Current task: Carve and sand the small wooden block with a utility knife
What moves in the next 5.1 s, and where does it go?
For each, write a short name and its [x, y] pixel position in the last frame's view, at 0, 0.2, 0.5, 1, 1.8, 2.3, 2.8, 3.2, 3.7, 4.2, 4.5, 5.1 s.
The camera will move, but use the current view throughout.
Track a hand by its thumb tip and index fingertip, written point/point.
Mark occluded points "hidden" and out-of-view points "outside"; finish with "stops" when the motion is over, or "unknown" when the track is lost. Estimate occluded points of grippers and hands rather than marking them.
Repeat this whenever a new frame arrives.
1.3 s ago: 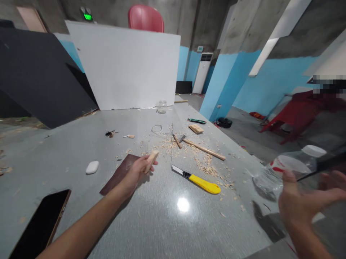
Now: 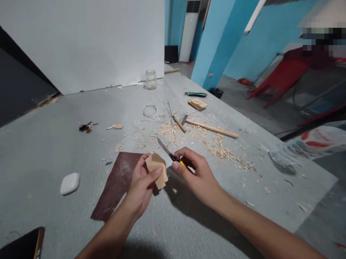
small carved wooden block: [157, 170] [159, 173] [161, 174] [160, 171] [164, 175] [166, 176] [167, 178] [166, 176] [161, 173] [160, 177] [162, 176] [163, 175]
yellow utility knife: [180, 163] [183, 165] [186, 170] [186, 169] [190, 197] [191, 203] [190, 203] [189, 198] [191, 190] [192, 187] stops
left hand: [162, 167]/[153, 156] [161, 168]/[153, 159] [162, 165]/[156, 159] [165, 167]/[161, 162] [181, 188]/[177, 171] [180, 194]/[176, 168] [182, 195]/[180, 175] [184, 190]/[177, 189] [173, 175]/[172, 178] [156, 167]/[170, 166] [163, 172]/[170, 165] [166, 174]/[164, 161]
right hand: [172, 163]/[173, 163] [175, 164]/[176, 163] [179, 168]/[180, 166] [178, 171]/[179, 168] [171, 196]/[175, 202] [175, 189]/[176, 208] [174, 192]/[178, 208] [174, 186]/[177, 201] [177, 168]/[178, 181] [179, 165]/[180, 176] stops

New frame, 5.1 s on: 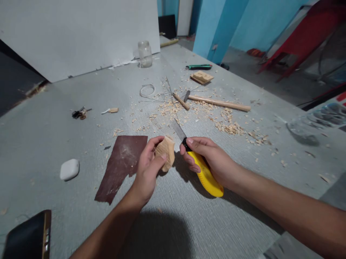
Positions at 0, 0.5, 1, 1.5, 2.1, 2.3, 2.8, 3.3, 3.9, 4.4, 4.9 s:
small carved wooden block: [165, 153] [166, 154] [161, 152] [139, 150] [157, 146] [160, 145] [162, 141] [157, 157] [161, 151] [160, 163] [154, 163]
yellow utility knife: [198, 161] [198, 160] [200, 145] [209, 152] stops
dark red sandpaper sheet: [122, 165] [122, 165] [122, 165] [122, 165] [122, 165] [129, 158] [149, 172] [147, 174] [147, 172] [145, 171] [144, 170]
left hand: [169, 152]/[165, 140] [171, 154]/[164, 143] [162, 150]/[153, 136] [127, 153]/[109, 125] [133, 145]/[128, 136] [133, 156]/[131, 150] [143, 170]/[144, 157] [146, 172]/[141, 159] stops
right hand: [184, 140]/[183, 152] [184, 140]/[182, 153] [185, 138]/[189, 143] [159, 156]/[152, 142] [165, 148]/[169, 154] [167, 150]/[168, 151] [172, 145]/[171, 142] [166, 165]/[167, 164] [169, 161]/[172, 161] [164, 172]/[151, 154] [165, 171]/[153, 153]

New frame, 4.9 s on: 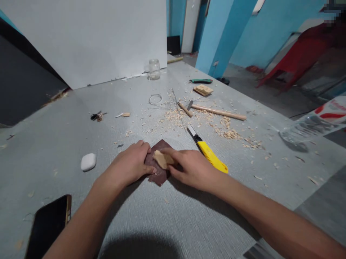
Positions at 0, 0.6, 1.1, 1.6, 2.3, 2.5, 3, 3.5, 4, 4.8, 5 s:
small carved wooden block: [162, 159] [177, 143] [180, 138] [176, 140] [177, 134] [173, 142] [172, 143] [176, 144] [181, 142] [180, 143] [191, 133]
dark red sandpaper sheet: [154, 164] [159, 161] [152, 160] [149, 155] [160, 147] [157, 149] [158, 152] [162, 144] [170, 135] [171, 132] [176, 138]
left hand: [154, 168]/[150, 157] [156, 167]/[156, 142] [152, 156]/[160, 150] [153, 146]/[158, 136] [164, 145]/[167, 135] [163, 144]/[166, 135] [165, 145]/[169, 138] [167, 147]/[172, 146] [166, 147]/[173, 151] [169, 149]/[176, 152] [170, 150]/[178, 155]
right hand: [171, 166]/[161, 151] [176, 150]/[172, 134] [181, 145]/[180, 127] [177, 143]/[178, 129] [176, 146]/[180, 129] [171, 154]/[173, 134] [171, 152]/[175, 134] [172, 152]/[179, 132] [173, 152]/[185, 134] [176, 151]/[188, 130] [182, 143]/[196, 123]

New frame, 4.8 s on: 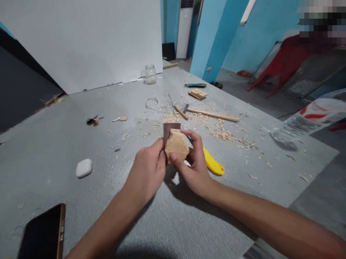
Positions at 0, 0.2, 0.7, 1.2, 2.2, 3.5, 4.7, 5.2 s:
small carved wooden block: [177, 145] [187, 135] [188, 136] [181, 140] [172, 154] [182, 143] [178, 154] [185, 143]
dark red sandpaper sheet: [168, 135] [173, 140] [174, 142] [167, 143] [165, 145] [170, 147] [173, 136] [171, 147]
left hand: [166, 151]/[173, 154] [167, 153]/[175, 157] [167, 154]/[175, 159] [165, 152]/[172, 154] [166, 147]/[174, 148] [171, 148]/[178, 153] [170, 150]/[177, 154] [171, 146]/[179, 151]
right hand: [173, 153]/[184, 132] [179, 145]/[192, 125] [180, 143]/[192, 126] [174, 147]/[184, 130] [168, 158]/[174, 138] [175, 150]/[182, 130] [173, 156]/[177, 135] [177, 150]/[182, 131]

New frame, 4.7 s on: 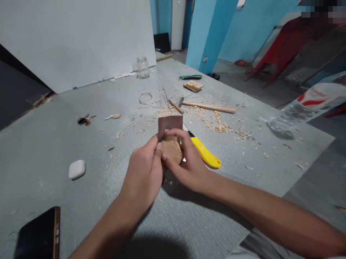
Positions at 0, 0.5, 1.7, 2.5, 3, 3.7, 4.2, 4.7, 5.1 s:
small carved wooden block: [171, 150] [178, 138] [182, 134] [169, 149] [169, 151] [169, 144] [166, 145] [163, 154] [164, 155]
dark red sandpaper sheet: [165, 131] [163, 143] [166, 156] [160, 174] [160, 178] [161, 160] [161, 160] [160, 160] [157, 159]
left hand: [163, 146]/[171, 149] [163, 142]/[173, 146] [166, 143]/[171, 153] [164, 151]/[171, 151] [158, 157]/[164, 144] [152, 151]/[156, 137] [152, 150]/[154, 139] [150, 146]/[154, 140] [151, 146]/[155, 141]
right hand: [166, 152]/[169, 130] [171, 145]/[174, 126] [171, 144]/[174, 124] [166, 155]/[160, 139] [168, 156]/[164, 138] [169, 148]/[164, 137] [167, 149]/[162, 139] [167, 157]/[160, 148] [167, 160]/[159, 148]

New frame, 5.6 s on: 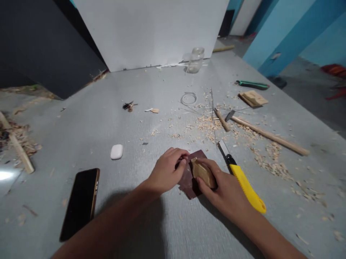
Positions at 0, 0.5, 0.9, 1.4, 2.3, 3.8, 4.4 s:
small carved wooden block: [202, 173] [201, 176] [201, 180] [203, 176] [202, 171] [198, 182] [204, 178]
right hand: [199, 177]/[197, 161] [197, 181]/[194, 162] [198, 185]/[192, 166] [200, 181]/[196, 161] [201, 181]/[200, 158] [199, 186]/[192, 169] [201, 183]/[194, 166]

